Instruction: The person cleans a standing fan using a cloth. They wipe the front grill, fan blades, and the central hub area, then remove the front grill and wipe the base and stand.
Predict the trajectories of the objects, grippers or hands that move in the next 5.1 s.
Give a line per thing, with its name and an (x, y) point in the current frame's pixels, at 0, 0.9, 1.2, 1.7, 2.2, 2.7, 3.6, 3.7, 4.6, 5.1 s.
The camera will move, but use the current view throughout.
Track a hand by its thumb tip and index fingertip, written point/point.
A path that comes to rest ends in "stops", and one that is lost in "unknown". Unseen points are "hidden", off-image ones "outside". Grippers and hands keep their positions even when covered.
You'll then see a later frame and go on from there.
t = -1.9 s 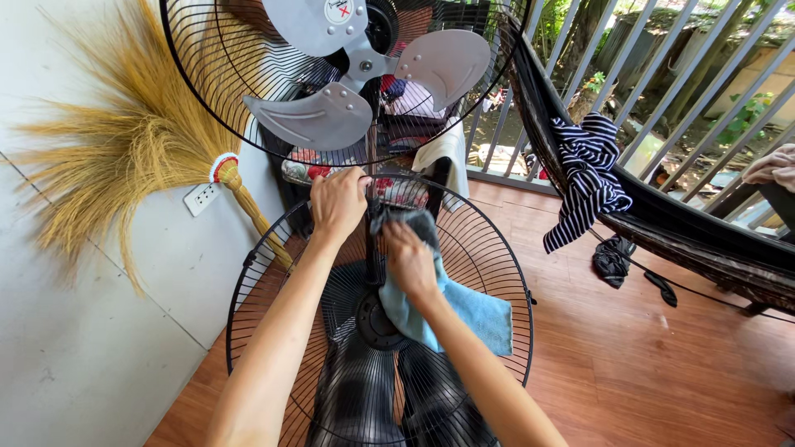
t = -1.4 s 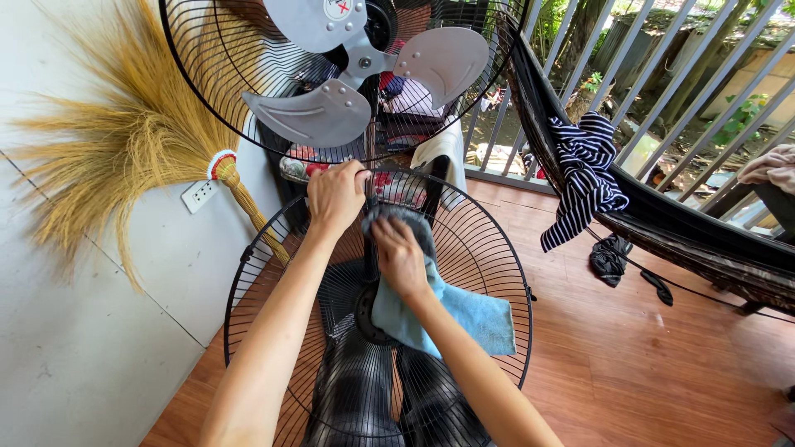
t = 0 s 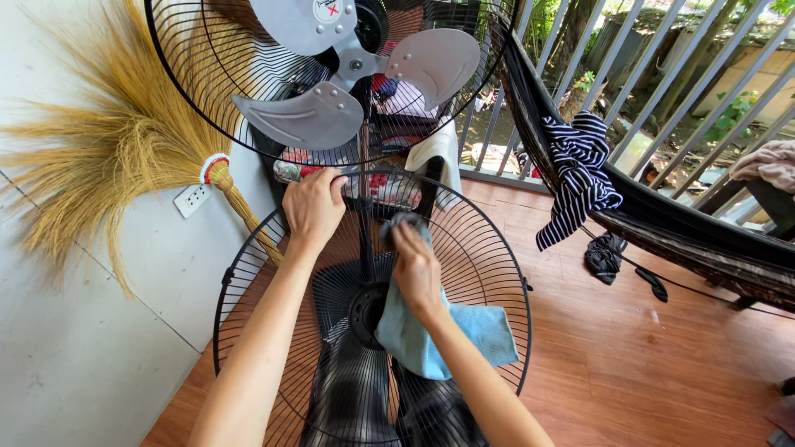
light blue cloth: (432, 323) (425, 324) (413, 322) (423, 290) (408, 278) (408, 298) (397, 323) (392, 327) (401, 315) (410, 323)
left hand: (340, 174)/(338, 179) (336, 174)/(334, 177) (331, 173)/(329, 177) (306, 185)/(303, 187) (363, 165)/(355, 159) (353, 175)/(353, 171) (349, 175)/(345, 175) (346, 175)/(344, 172) (336, 175)/(337, 174) (336, 177)/(335, 177)
right hand: (407, 249)/(397, 224) (380, 246)/(369, 219) (370, 255)/(353, 229) (425, 191)/(415, 155) (400, 184)/(384, 153) (395, 203)/(386, 174) (383, 247)/(371, 220) (378, 257)/(363, 232) (400, 232)/(405, 197) (430, 239)/(429, 210)

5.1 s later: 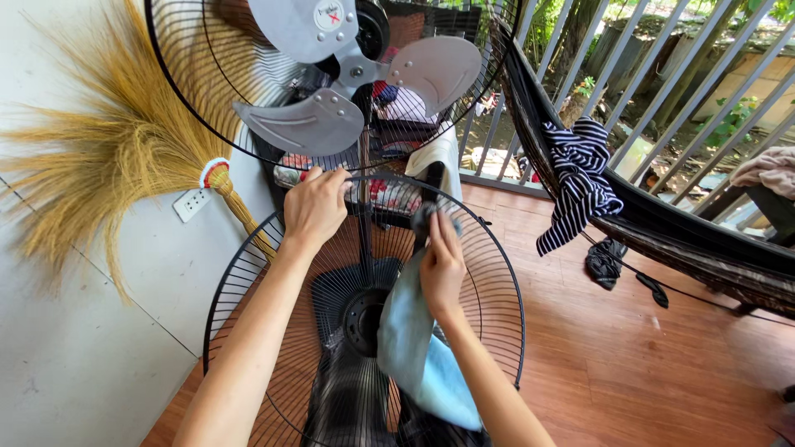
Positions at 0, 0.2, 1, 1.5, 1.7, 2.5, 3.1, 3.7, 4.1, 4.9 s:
black wire front fan grill: (366, 320) (365, 317) (391, 300) (375, 315) (379, 320) (368, 320) (369, 317) (367, 323) (370, 323) (363, 322)
light blue cloth: (415, 329) (413, 325) (428, 275) (418, 308) (406, 306) (403, 326) (406, 345) (407, 340) (414, 334) (411, 349)
left hand: (343, 182)/(342, 183) (344, 182)/(342, 182) (327, 189)/(308, 170) (360, 179)/(353, 180) (366, 177)/(358, 176) (357, 178)/(346, 180) (350, 183)/(341, 184) (344, 189)/(339, 197) (340, 190)/(336, 185) (324, 192)/(316, 201)
right hand: (436, 245)/(435, 216) (425, 243)/(424, 212) (416, 184)/(405, 149) (428, 204)/(427, 181) (400, 209)/(392, 183) (405, 238)/(400, 214) (411, 264)/(400, 243) (425, 258)/(419, 229) (453, 255)/(454, 225) (440, 277)/(446, 248)

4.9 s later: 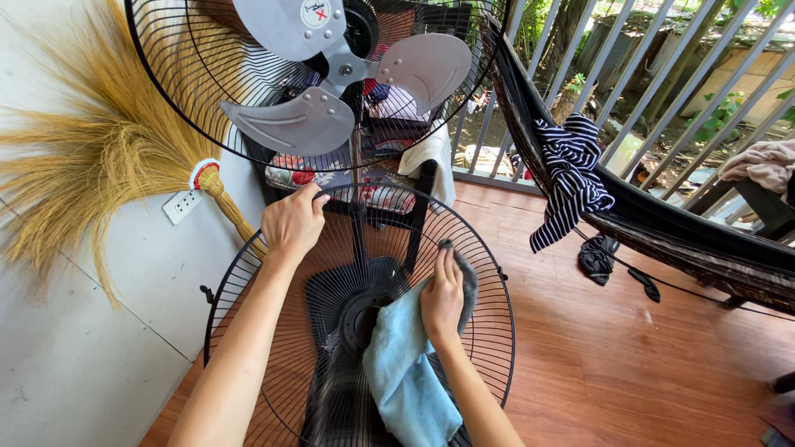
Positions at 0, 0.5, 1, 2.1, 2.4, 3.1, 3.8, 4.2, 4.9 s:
black wire front fan grill: (361, 324) (394, 322) (378, 317) (377, 329) (379, 330) (378, 331) (386, 328) (394, 333) (377, 332)
light blue cloth: (410, 351) (438, 309) (416, 296) (419, 318) (410, 322) (418, 321) (409, 344) (409, 337) (444, 348)
left hand: (322, 195)/(315, 203) (289, 236)/(282, 244) (380, 168)/(369, 166) (370, 183)/(361, 190) (365, 188)/(355, 194) (368, 188)/(358, 194) (375, 188)/(368, 191) (387, 193)/(381, 199) (360, 191)/(352, 197)
right hand: (439, 279)/(444, 250) (439, 213)/(433, 181) (409, 198)/(398, 161) (369, 238)/(369, 215) (381, 248)/(368, 219) (390, 241)/(393, 211) (299, 317)/(294, 308) (373, 256)/(360, 236) (472, 282)/(468, 258)

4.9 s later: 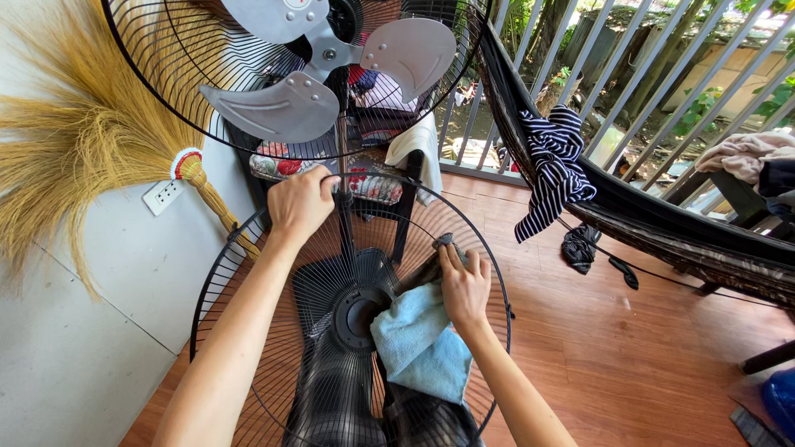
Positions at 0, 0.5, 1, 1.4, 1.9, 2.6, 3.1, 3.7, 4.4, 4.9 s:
black wire front fan grill: (355, 318) (346, 240) (348, 224) (344, 229) (343, 240) (339, 235) (341, 240) (342, 241) (347, 238) (347, 235)
light blue cloth: (422, 332) (412, 239) (413, 240) (408, 237) (375, 260) (365, 259) (363, 268) (363, 273) stops
left hand: (335, 176)/(327, 183) (273, 111)/(268, 117) (317, 89)/(278, 85) (386, 94)/(369, 86) (389, 85)/(375, 95) (388, 82)/(373, 90) (392, 92)/(380, 90) (382, 94)/(366, 88) (385, 90)/(375, 85) (388, 93)/(377, 86)
right hand: (449, 266)/(445, 243) (451, 173)/(444, 138) (442, 141)/(454, 100) (427, 149)/(452, 107) (360, 143)/(366, 115) (349, 156)/(346, 130) (344, 161)/(333, 144) (347, 175)/(338, 150) (360, 171)/(354, 136) (383, 198)/(380, 155)

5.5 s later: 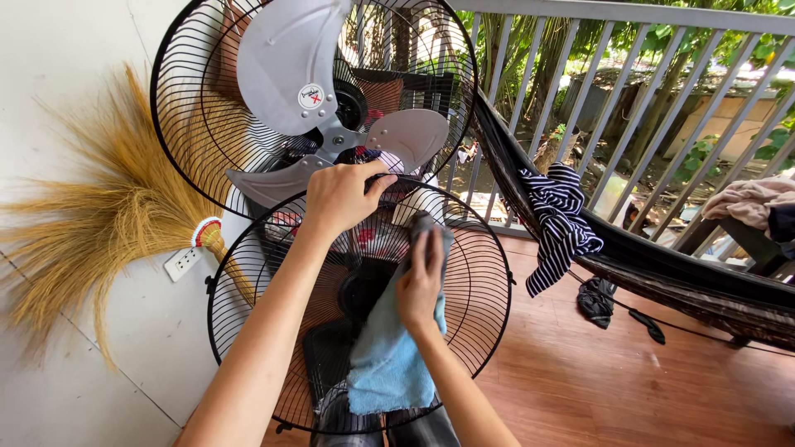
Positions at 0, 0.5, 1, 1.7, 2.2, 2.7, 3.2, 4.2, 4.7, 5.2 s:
light blue cloth: (393, 335) (392, 339) (399, 355) (391, 331) (384, 311) (417, 330) (418, 340) (397, 327) (432, 298) (418, 298)
left hand: (394, 178)/(387, 171) (391, 177)/(384, 170) (390, 177)/(382, 172) (392, 179)/(383, 173) (391, 175)/(382, 174) (386, 179)/(376, 176) (386, 184)/(378, 177) (385, 181)/(379, 176) (317, 174)/(310, 173) (331, 195)/(294, 169)
right hand: (419, 271)/(423, 231) (414, 278)/(418, 238) (400, 308)/(393, 271) (407, 256)/(416, 219) (389, 239)/(386, 200) (470, 271)/(491, 230) (442, 277)/(456, 237) (403, 258)/(401, 212) (439, 230)/(435, 188) (408, 222)/(395, 183)

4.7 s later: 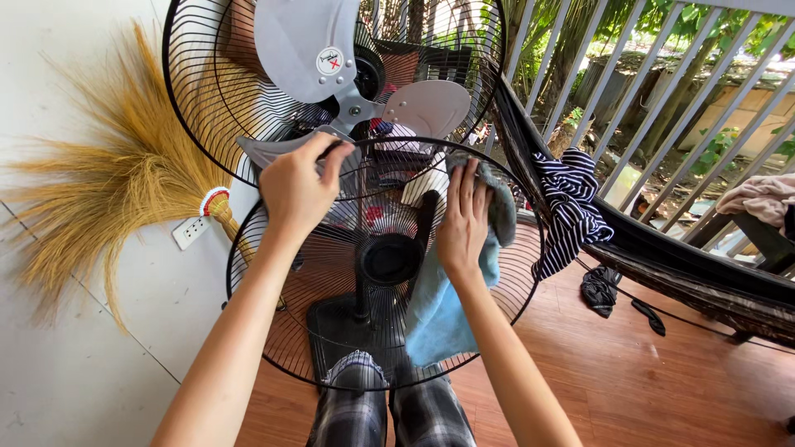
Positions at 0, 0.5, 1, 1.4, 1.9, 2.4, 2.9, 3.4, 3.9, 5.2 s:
black wire front fan grill: (386, 261) (371, 268) (375, 272) (372, 275) (382, 276) (379, 276) (378, 277) (379, 277) (378, 275) (381, 263)
light blue cloth: (450, 279) (437, 277) (423, 287) (425, 310) (412, 306) (402, 313) (406, 321) (411, 325) (414, 327) (415, 296)
left hand: (347, 146)/(339, 145) (360, 168)/(324, 139) (396, 163)/(383, 150) (413, 167)/(395, 149) (407, 159)/(396, 156) (408, 161)/(396, 156) (408, 163)/(396, 156) (407, 168)/(394, 156) (400, 167)/(391, 156) (344, 153)/(351, 139)
right hand: (459, 212)/(460, 169) (430, 202)/(421, 161) (430, 212)/(423, 171) (418, 254)/(405, 217) (409, 237)/(405, 194) (392, 232)/(388, 195) (396, 247)/(391, 205) (421, 248)/(426, 208) (428, 260)/(439, 219) (428, 231)/(442, 188)

